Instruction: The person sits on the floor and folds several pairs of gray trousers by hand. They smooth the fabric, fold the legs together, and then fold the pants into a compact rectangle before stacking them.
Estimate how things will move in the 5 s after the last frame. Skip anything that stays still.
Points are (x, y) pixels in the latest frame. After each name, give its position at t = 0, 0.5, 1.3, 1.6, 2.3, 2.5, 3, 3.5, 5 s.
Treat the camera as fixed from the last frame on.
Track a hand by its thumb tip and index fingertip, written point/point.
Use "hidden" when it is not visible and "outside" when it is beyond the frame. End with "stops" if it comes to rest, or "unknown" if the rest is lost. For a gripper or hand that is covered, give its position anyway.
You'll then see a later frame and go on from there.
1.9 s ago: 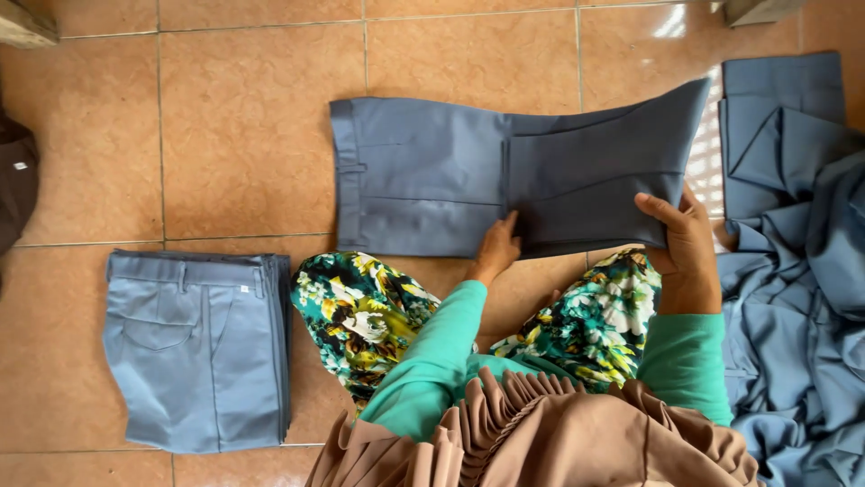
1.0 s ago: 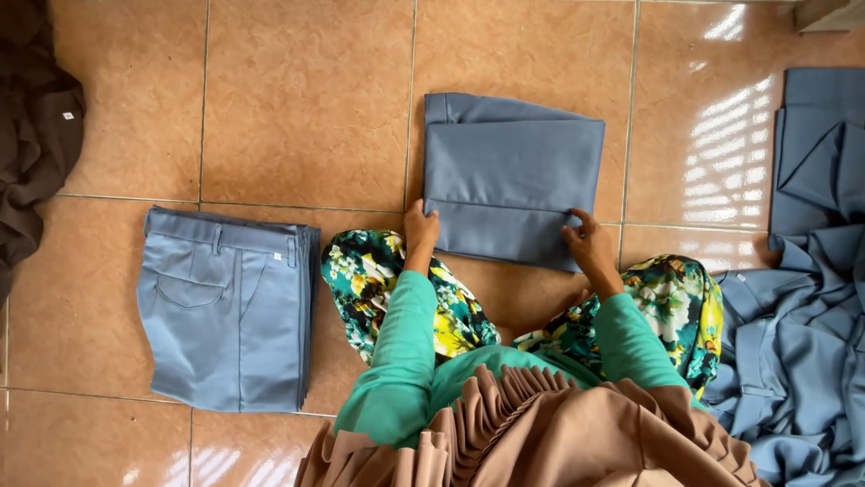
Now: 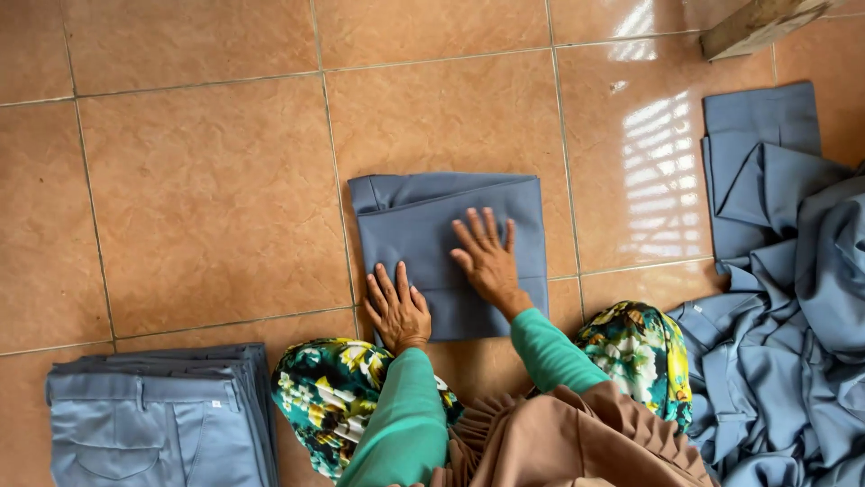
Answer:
gray-blue trousers: (450, 254) (448, 252) (458, 256) (467, 276) (469, 262) (471, 257) (468, 278) (395, 309) (178, 469)
left hand: (412, 288)/(401, 262) (410, 288)/(399, 261) (409, 282)/(356, 275) (434, 312)/(404, 297) (504, 311)/(503, 320) (482, 339)/(475, 357) (472, 357)/(448, 345) (339, 391)/(328, 363) outside
right hand: (459, 248)/(463, 218) (500, 220)/(514, 190) (495, 338)/(504, 291) (514, 350)/(514, 297) (508, 332)/(504, 312) (503, 325)/(499, 310) (536, 270)/(532, 271) (457, 227)/(465, 224) (259, 394)/(252, 349)

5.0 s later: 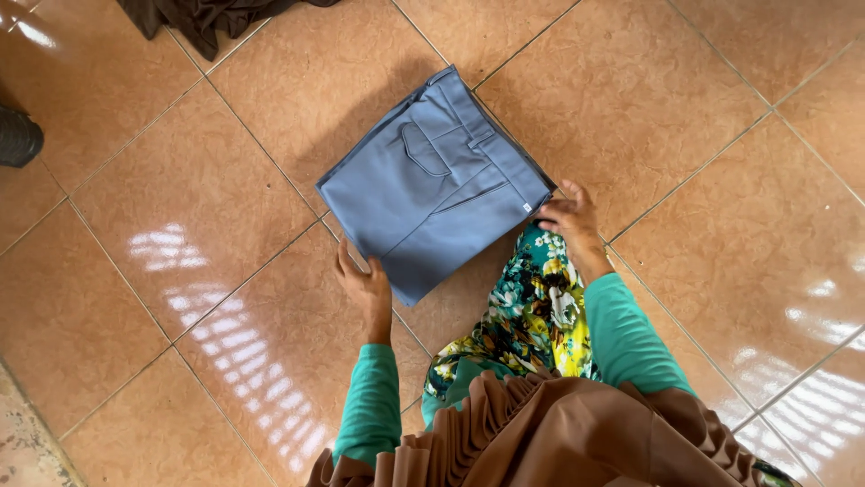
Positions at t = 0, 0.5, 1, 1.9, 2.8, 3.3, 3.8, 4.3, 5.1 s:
gray-blue trousers: (435, 185) (452, 170) stops
left hand: (378, 261)/(343, 239) (507, 203)/(500, 175) (527, 198)/(521, 172) (668, 266)/(678, 243) outside outside outside (800, 458)/(796, 458) outside
right hand: (542, 206)/(562, 181) (514, 208)/(515, 173) (530, 210)/(542, 175) (679, 277)/(710, 259) outside outside outside outside outside

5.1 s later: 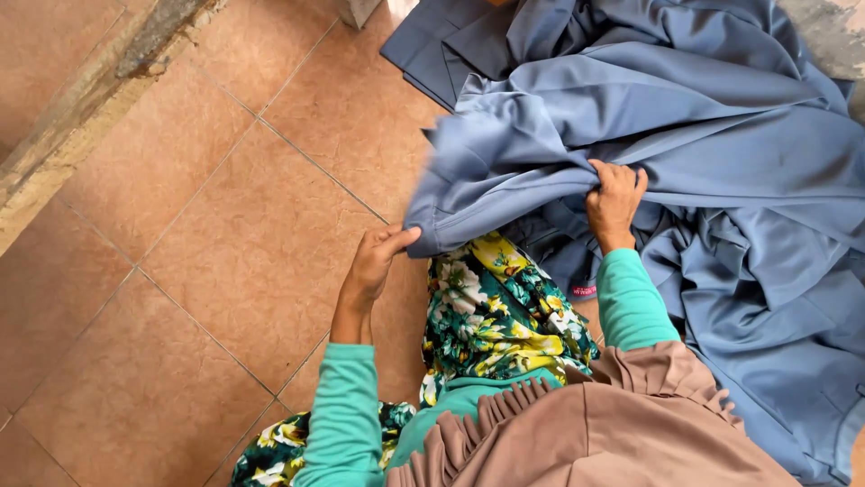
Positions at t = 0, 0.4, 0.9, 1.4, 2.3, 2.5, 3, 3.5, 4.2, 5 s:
gray-blue trousers: (635, 156) (595, 210) (594, 153) (592, 140) (585, 179) (579, 178) (557, 187) (571, 207) (571, 208) (542, 203)
left hand: (416, 231)/(423, 235) (283, 279)/(300, 259) (426, 206)/(432, 199) (428, 225)/(419, 202) (418, 304)/(400, 281) (414, 308)/(394, 276) (397, 315)/(391, 294) (391, 318)/(390, 296) (298, 251)/(295, 234) (237, 250)/(238, 232)
right hand: (599, 186)/(593, 153) (713, 177)/(718, 153) (536, 131)/(529, 114) (482, 177)/(477, 159) (485, 191)/(480, 177) (430, 192)/(421, 166) (406, 233)/(420, 228) (409, 310)/(405, 309) (527, 210)/(515, 215) (489, 253)/(489, 245)

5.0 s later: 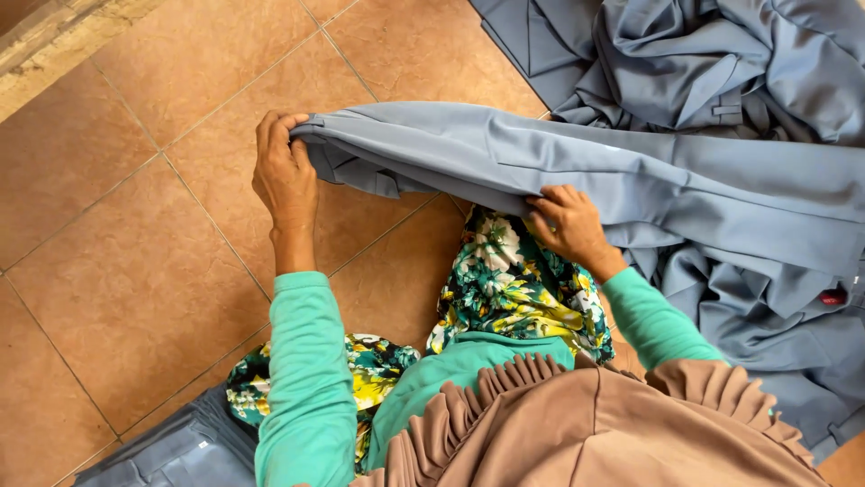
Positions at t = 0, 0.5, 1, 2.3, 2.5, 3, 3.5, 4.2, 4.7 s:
gray-blue trousers: (595, 176) (552, 146) (449, 94) (269, 247) (245, 266) (249, 263) (248, 262) (262, 262) (324, 231)
left hand: (296, 139)/(304, 119) (245, 126)/(252, 99) (132, 141)/(131, 117) (183, 330)/(182, 335) (172, 347)/(159, 371) (307, 290)/(298, 277) (286, 282)/(283, 283) (329, 291)/(320, 277) (398, 264)/(393, 229)
right hand: (532, 212)/(534, 205) (549, 139)/(547, 136) (499, 71)/(498, 50) (388, 253)/(371, 246) (382, 252)/(368, 248) (407, 184)/(422, 167) (412, 171)/(419, 155) (431, 186)/(446, 172) (471, 123)/(460, 90)

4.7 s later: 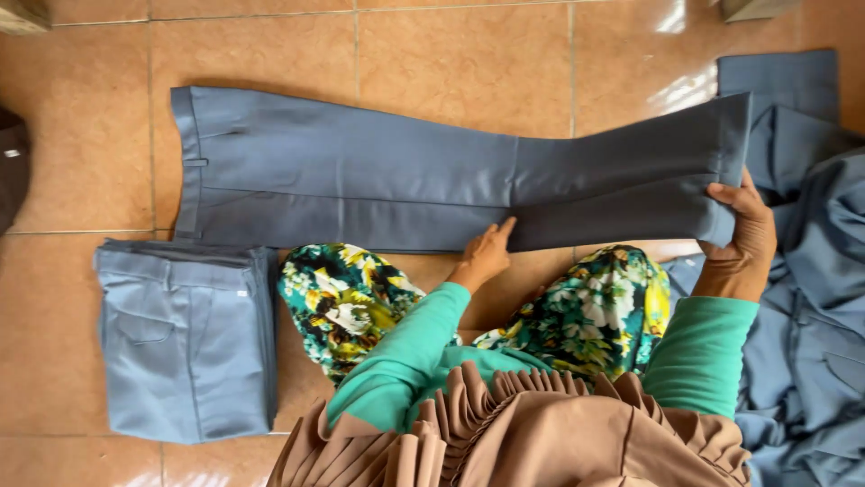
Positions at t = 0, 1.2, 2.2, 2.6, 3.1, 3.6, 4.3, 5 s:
gray-blue trousers: (466, 183) (409, 179) (453, 181) (484, 177) (458, 204) (470, 181) (478, 194) (438, 201)
left hand: (496, 251)/(510, 218) (436, 238)/(431, 213) (492, 278)/(491, 284) (436, 224)/(401, 205) (428, 243)/(426, 237) (511, 200)/(513, 203) (483, 253)/(465, 257) (379, 262)/(382, 241)
right hand: (707, 190)/(712, 153) (584, 213)/(590, 199) (481, 254)/(488, 217) (489, 266)/(511, 214) (525, 274)/(512, 227) (503, 249)/(504, 245) (521, 205)/(521, 212) (504, 110)/(511, 99)

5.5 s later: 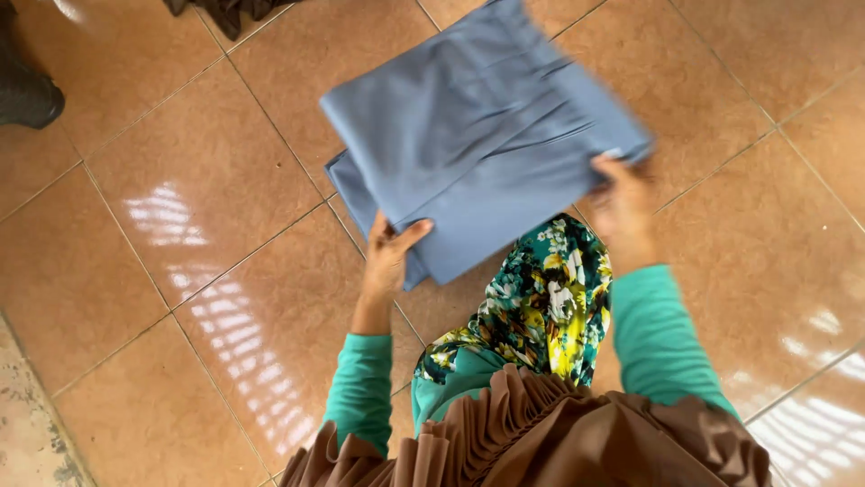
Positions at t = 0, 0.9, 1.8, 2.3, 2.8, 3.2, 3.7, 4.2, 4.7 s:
gray-blue trousers: (480, 142) (440, 173) (448, 185) (448, 185) (448, 185) (448, 185) hidden hidden hidden
left hand: (438, 225)/(406, 186) (385, 237)/(347, 209) (545, 208)/(539, 178) (614, 254)/(619, 227) (694, 336)/(711, 311) (798, 467)/(834, 456) outside outside outside
right hand: (599, 150)/(611, 152) (547, 195)/(566, 174) (549, 210)/(565, 181) (614, 252)/(642, 232) (707, 348)/(737, 341) (801, 470)/(840, 482) outside outside outside

